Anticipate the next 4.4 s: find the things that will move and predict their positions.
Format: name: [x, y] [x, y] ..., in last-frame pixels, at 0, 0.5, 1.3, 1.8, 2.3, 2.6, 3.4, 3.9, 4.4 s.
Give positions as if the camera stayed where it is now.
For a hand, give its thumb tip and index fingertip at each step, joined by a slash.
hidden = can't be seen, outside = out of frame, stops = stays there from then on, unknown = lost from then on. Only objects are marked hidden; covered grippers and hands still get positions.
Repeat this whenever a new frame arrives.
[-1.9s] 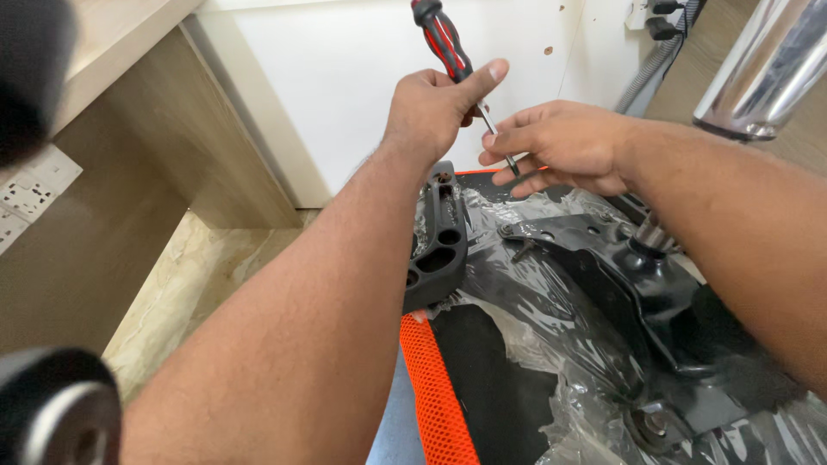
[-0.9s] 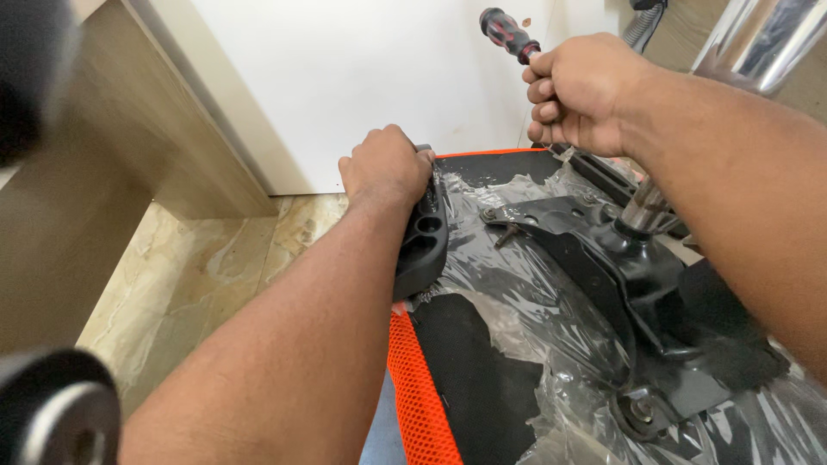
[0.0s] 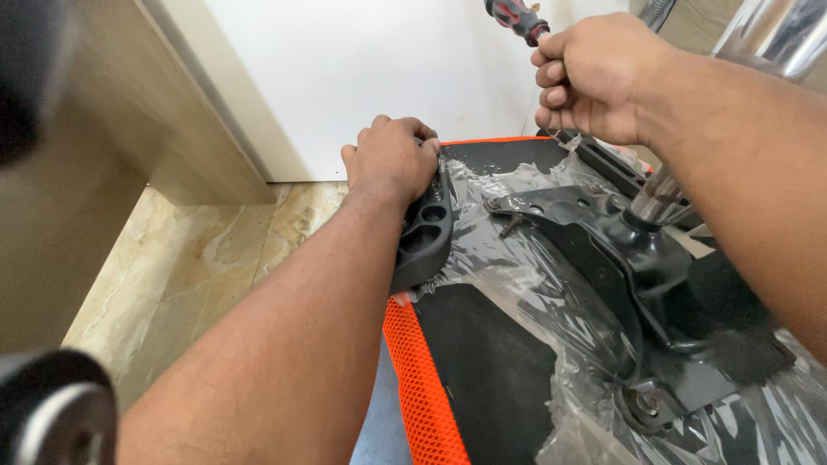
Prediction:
red and black screwdriver: [541, 35] [538, 35] [532, 37] [533, 37] [535, 33] [535, 32] [539, 30] [629, 84] [762, 108]
black plastic armrest: [429, 220] [427, 219] [424, 217] [420, 226] [402, 128] hidden hidden hidden hidden
office chair with orange mesh seat: [620, 284] [620, 284] [620, 284] [620, 284] [620, 284] [620, 284] [623, 297] [639, 305] [666, 320]
left hand: [433, 145]/[428, 144] [434, 117]/[405, 131] [416, 123]/[376, 98] [449, 180]/[405, 140] [399, 154]/[385, 124] [386, 164]/[384, 133] [548, 241]/[505, 207] [519, 255]/[503, 219] [522, 253]/[504, 210]
right hand: [540, 41]/[539, 62] [539, 43]/[540, 62] [534, 45]/[532, 67] [532, 49]/[534, 67] [534, 42]/[534, 63] [534, 41]/[535, 61] [539, 40]/[541, 64] [646, 108]/[684, 164] [798, 113]/[793, 170]

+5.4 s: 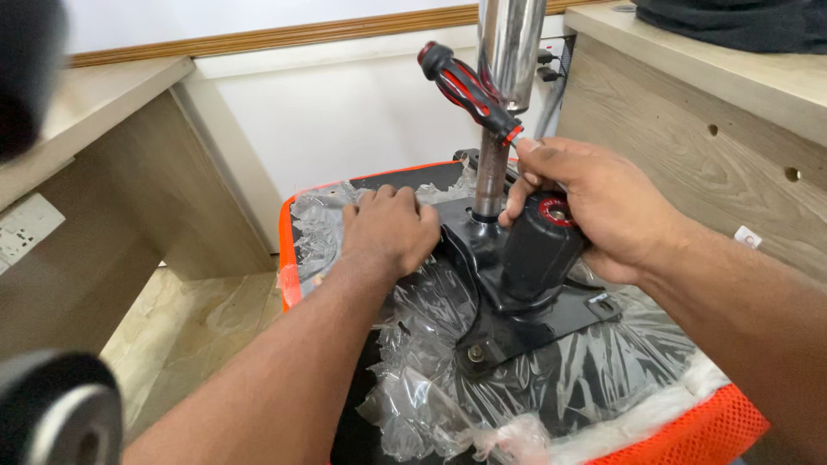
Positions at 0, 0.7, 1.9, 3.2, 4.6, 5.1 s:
red and black screwdriver: [510, 132] [604, 118] [616, 207] [630, 133] [602, 136] [612, 133]
office chair with orange mesh seat: [491, 278] [489, 282] [477, 298] [478, 308] [492, 312] [492, 306]
left hand: [427, 205]/[414, 203] [534, 172]/[561, 185] [582, 217]/[570, 256] [528, 214]/[518, 215] [554, 231]/[561, 215] [555, 239]/[563, 219]
right hand: [529, 142]/[532, 178] [627, 136]/[617, 171] [623, 234]/[621, 242] [606, 155]/[605, 167] [589, 160]/[598, 150] [599, 158]/[613, 147]

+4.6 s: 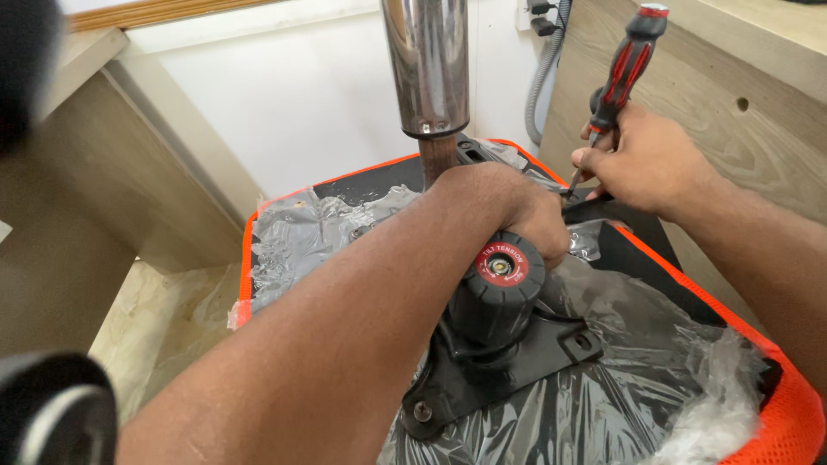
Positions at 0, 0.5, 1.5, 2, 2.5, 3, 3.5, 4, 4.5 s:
red and black screwdriver: [600, 124] [611, 121] [622, 137] [622, 143] [639, 133] [576, 147] [573, 179] [548, 202] [543, 204]
office chair with orange mesh seat: [472, 342] [472, 340] [474, 350] [473, 346] [481, 327] [471, 316] stops
small dark bolt: hidden hidden hidden hidden hidden [398, 303] [374, 253] hidden hidden
left hand: [538, 260]/[549, 229] [537, 274]/[551, 235] [554, 271]/[542, 262] [557, 266]/[560, 267] [498, 214]/[529, 247] [396, 302]/[404, 280] [379, 269]/[365, 239] [389, 263]/[380, 259] [403, 286]/[391, 266]
right hand: [583, 155]/[595, 140] [595, 154]/[614, 138] [597, 169]/[610, 138] [598, 175]/[603, 145] [605, 158]/[617, 138] [551, 160]/[544, 156] [545, 189]/[541, 185] [521, 220]/[507, 204] [513, 225]/[495, 212]

